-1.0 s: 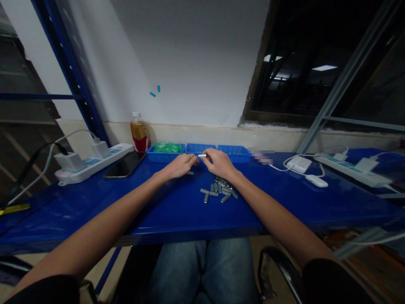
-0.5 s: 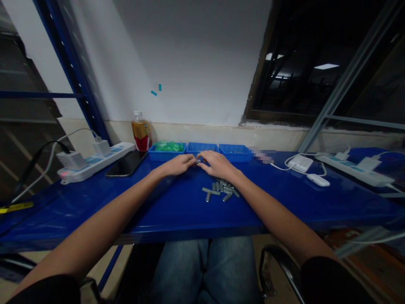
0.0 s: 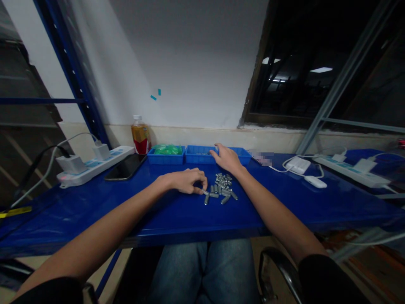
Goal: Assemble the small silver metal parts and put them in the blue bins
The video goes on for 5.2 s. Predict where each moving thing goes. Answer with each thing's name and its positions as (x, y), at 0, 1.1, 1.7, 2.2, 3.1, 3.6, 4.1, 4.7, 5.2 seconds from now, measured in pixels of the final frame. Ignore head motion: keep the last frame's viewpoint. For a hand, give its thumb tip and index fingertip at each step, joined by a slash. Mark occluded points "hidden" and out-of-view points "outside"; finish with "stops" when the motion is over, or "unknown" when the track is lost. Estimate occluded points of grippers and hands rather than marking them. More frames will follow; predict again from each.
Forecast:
pile of small silver metal parts: (223, 187) (223, 187) (223, 187) (223, 187) (223, 187) (223, 187) (223, 187) (213, 174) (204, 173)
silver metal sleeve: (206, 193) hidden (211, 144) hidden hidden hidden hidden hidden hidden
left hand: (204, 195)/(203, 192) (207, 173)/(204, 173) (215, 187)/(209, 185) (204, 171)/(199, 175) (212, 182)/(213, 181) (204, 163)/(200, 162) (215, 183)/(215, 173) (207, 154)/(211, 156) (204, 153)/(207, 160)
right hand: (211, 150)/(215, 146) (211, 167)/(209, 162) (211, 148)/(211, 143) (205, 170)/(202, 167) (211, 161)/(211, 159) (204, 169)/(206, 169) (214, 144)/(218, 141) (204, 193)/(203, 165) (196, 188)/(195, 168)

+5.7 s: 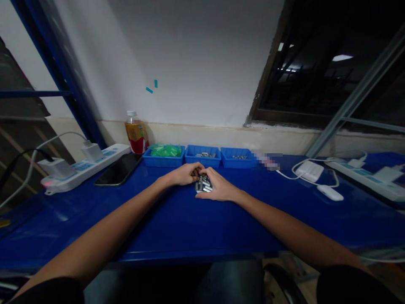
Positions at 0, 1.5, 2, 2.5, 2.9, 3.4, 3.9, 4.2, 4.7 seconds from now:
small silver screw: hidden hidden hidden (202, 172) (202, 172) (218, 162) (207, 163) (208, 162) hidden
right hand: (197, 199)/(199, 176) (223, 163)/(226, 156) (205, 177)/(203, 176) (203, 172)/(200, 174) (203, 170)/(203, 175) (219, 156)/(217, 169) (208, 171)/(205, 165) (209, 164)/(207, 167) (229, 157)/(231, 153)

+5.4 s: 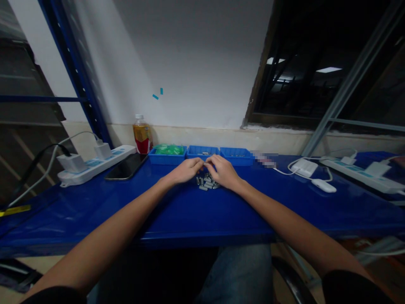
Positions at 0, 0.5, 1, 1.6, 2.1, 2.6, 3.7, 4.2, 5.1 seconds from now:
silver metal sleeve: hidden hidden hidden hidden hidden hidden (199, 164) (202, 162) (209, 157)
left hand: (205, 162)/(204, 169) (205, 161)/(204, 168) (198, 176)/(200, 177) (198, 175)/(198, 176) (202, 163)/(203, 167) (204, 161)/(203, 165) (199, 162)/(195, 169) (203, 166)/(201, 172) (203, 167)/(205, 166)
right hand: (207, 164)/(206, 165) (207, 164)/(205, 160) (239, 150)/(243, 146) (201, 174)/(201, 168) (205, 165)/(205, 167) (207, 163)/(207, 165) (207, 167)/(207, 162) (204, 171)/(205, 170) (211, 160)/(210, 160)

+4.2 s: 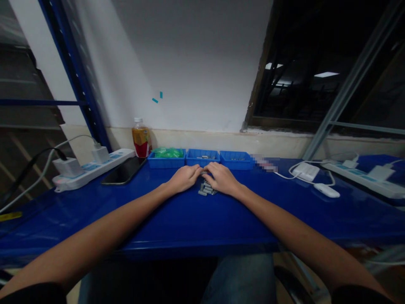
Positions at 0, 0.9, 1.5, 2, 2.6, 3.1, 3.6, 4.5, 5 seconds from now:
silver metal sleeve: (202, 166) (208, 161) hidden hidden hidden hidden hidden hidden hidden
left hand: (203, 170)/(200, 177) (202, 171)/(205, 170) (202, 177)/(205, 177) (206, 164)/(207, 164) (203, 180)/(203, 181) (201, 170)/(204, 175) (202, 182)/(205, 182) stops
right hand: (203, 176)/(204, 174) (211, 164)/(210, 164) (212, 166)/(213, 165) (205, 169)/(205, 168) (218, 164)/(219, 162) (204, 172)/(205, 171) (227, 158)/(229, 156) (206, 178)/(206, 181) (211, 177)/(204, 172)

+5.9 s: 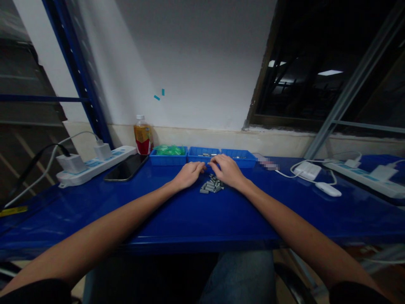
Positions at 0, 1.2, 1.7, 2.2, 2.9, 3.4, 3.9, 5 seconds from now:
small silver metal part: hidden (206, 164) (213, 157) hidden hidden hidden hidden hidden
left hand: (204, 165)/(207, 171) (204, 164)/(204, 160) (210, 165)/(209, 165) (204, 177)/(210, 175) (207, 171)/(208, 172) (211, 165)/(203, 164) (209, 175)/(218, 172) (209, 182)/(213, 184)
right hand: (211, 163)/(211, 165) (208, 167)/(207, 167) (212, 163)/(212, 163) (219, 203)/(217, 196) (234, 153)/(235, 148) (210, 168)/(210, 166) (232, 150)/(233, 146) (229, 159)/(230, 152)

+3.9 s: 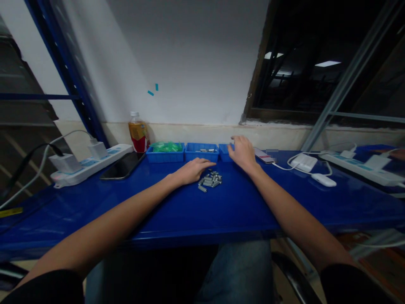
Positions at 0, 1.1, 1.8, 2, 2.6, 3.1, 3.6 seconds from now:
left hand: (206, 171)/(215, 167) (206, 177)/(210, 180) (201, 177)/(208, 176) (199, 178)/(202, 180) (205, 165)/(207, 164) (204, 174)/(207, 173) (207, 173)/(208, 174)
right hand: (228, 145)/(229, 141) (225, 154)/(227, 147) (230, 148)/(230, 143) (228, 155)/(229, 152) (221, 147)/(220, 144) (214, 174)/(211, 177) (228, 154)/(228, 151)

